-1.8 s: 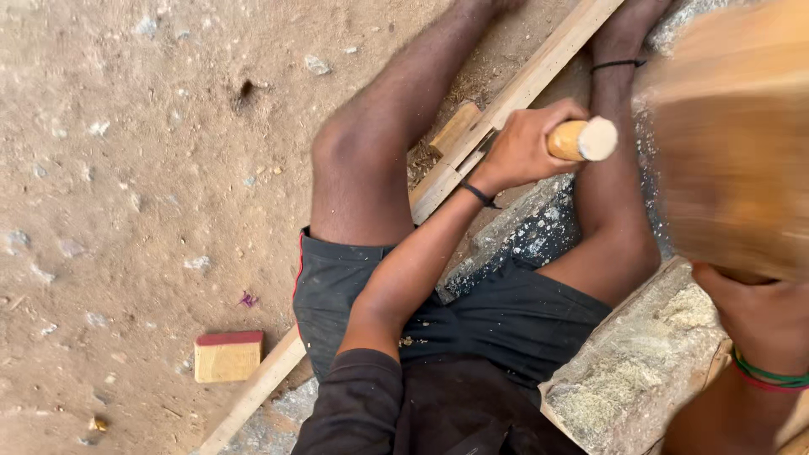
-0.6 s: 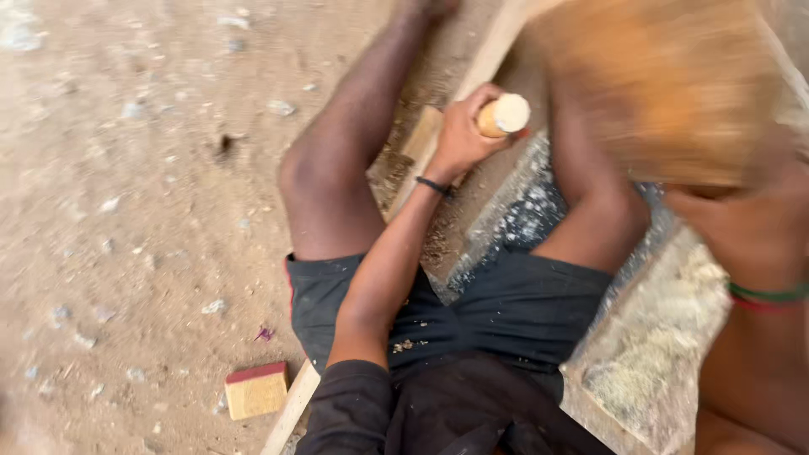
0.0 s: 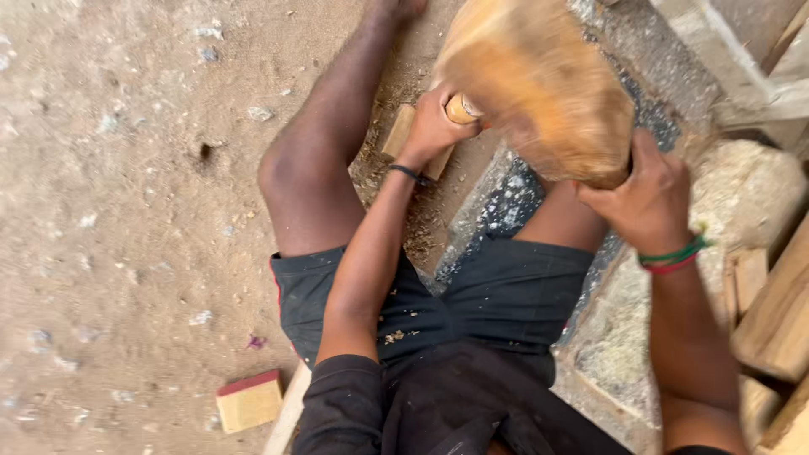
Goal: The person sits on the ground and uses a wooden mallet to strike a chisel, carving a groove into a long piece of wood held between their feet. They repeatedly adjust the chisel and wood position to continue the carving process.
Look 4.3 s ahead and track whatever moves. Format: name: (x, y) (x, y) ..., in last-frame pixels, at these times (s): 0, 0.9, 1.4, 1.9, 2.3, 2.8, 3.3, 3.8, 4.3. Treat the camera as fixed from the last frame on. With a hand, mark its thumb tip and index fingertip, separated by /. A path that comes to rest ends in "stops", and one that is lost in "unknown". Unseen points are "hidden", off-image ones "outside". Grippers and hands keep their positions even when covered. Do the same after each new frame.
wooden mallet: (546, 101) (543, 125) (628, 147) (597, 192) (473, 77) (447, 70) stops
wooden-handled chisel: (460, 110) (464, 96) (506, 144) (593, 143) (573, 168) (557, 145) (527, 141) (492, 114) (486, 109)
left hand: (489, 129)/(476, 92) (488, 106)/(488, 85) (529, 162)/(521, 135) (617, 150)/(632, 114) (601, 187)/(606, 140) (601, 156)/(595, 120) (558, 133)/(543, 109) (530, 116)/(512, 85) (505, 108)/(487, 79)
right hand: (582, 182)/(625, 143) (563, 218)/(594, 191) (586, 232)/(606, 230) (579, 238)/(595, 233) (587, 191)/(589, 162) (494, 156)/(494, 136) (466, 143)/(466, 115) (501, 103)/(487, 85) (410, 92)/(466, 111)

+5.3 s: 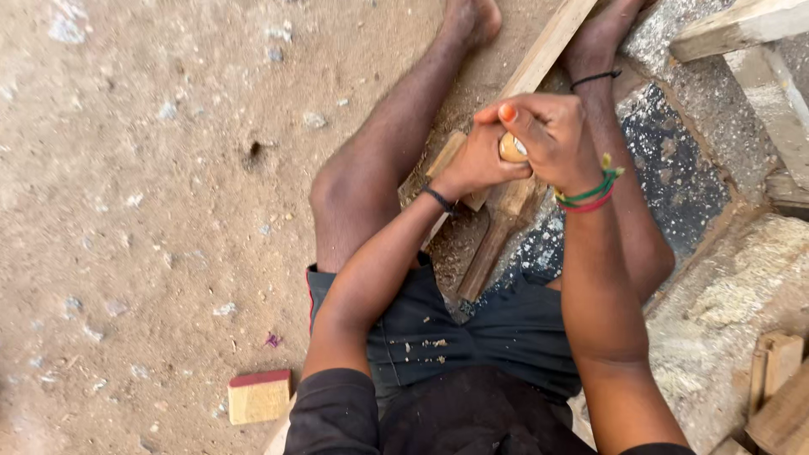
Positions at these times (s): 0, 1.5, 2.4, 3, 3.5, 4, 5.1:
wooden-handled chisel: (509, 149) (501, 133) (495, 128) (494, 145) (506, 165) hidden (507, 142)
left hand: (531, 169)/(526, 139) (528, 150)/(523, 130) (523, 145)/(516, 122) (521, 164)/(517, 138) (529, 184)/(526, 159) (542, 190)/(542, 159) (528, 163)/(517, 138)
right hand: (505, 111)/(490, 116) (522, 43)/(513, 55) (551, 41)/(539, 53) (514, 94)/(527, 115) (578, 82)/(553, 91) (480, 155)/(503, 165) (506, 109)/(500, 106)

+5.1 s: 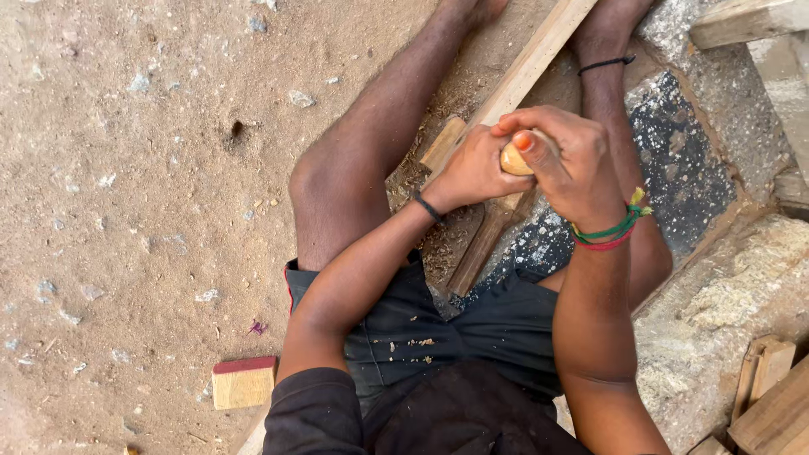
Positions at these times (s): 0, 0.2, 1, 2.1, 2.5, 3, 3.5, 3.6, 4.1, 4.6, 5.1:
wooden mallet: (502, 212) (502, 212) (502, 212) (502, 212) (502, 212) (496, 217) (661, 253) (717, 275) (732, 230) (655, 207) (735, 147)
wooden-handled chisel: (512, 159) (508, 160) (499, 186) (508, 167) (490, 158) (519, 159) (502, 156) (513, 171) (519, 169) (512, 166) (513, 147)
left hand: (532, 178)/(522, 150) (529, 179)/(516, 158) (519, 206)/(518, 183) (527, 188)/(527, 147) (521, 181)/(520, 145) (541, 185)/(539, 139) (532, 179)/(533, 159) (536, 193)/(535, 169) (546, 193)/(539, 167) (539, 187)/(538, 151) (532, 173)/(529, 146)
right hand: (514, 133)/(507, 123) (496, 144)/(501, 111) (637, 194)/(549, 150) (464, 248)/(501, 237) (485, 241)/(501, 233) (477, 223)/(484, 220) (562, 297)/(569, 274) (586, 305)/(606, 280) (606, 264)/(646, 248) (691, 258)/(738, 232) (666, 247)/(713, 210)

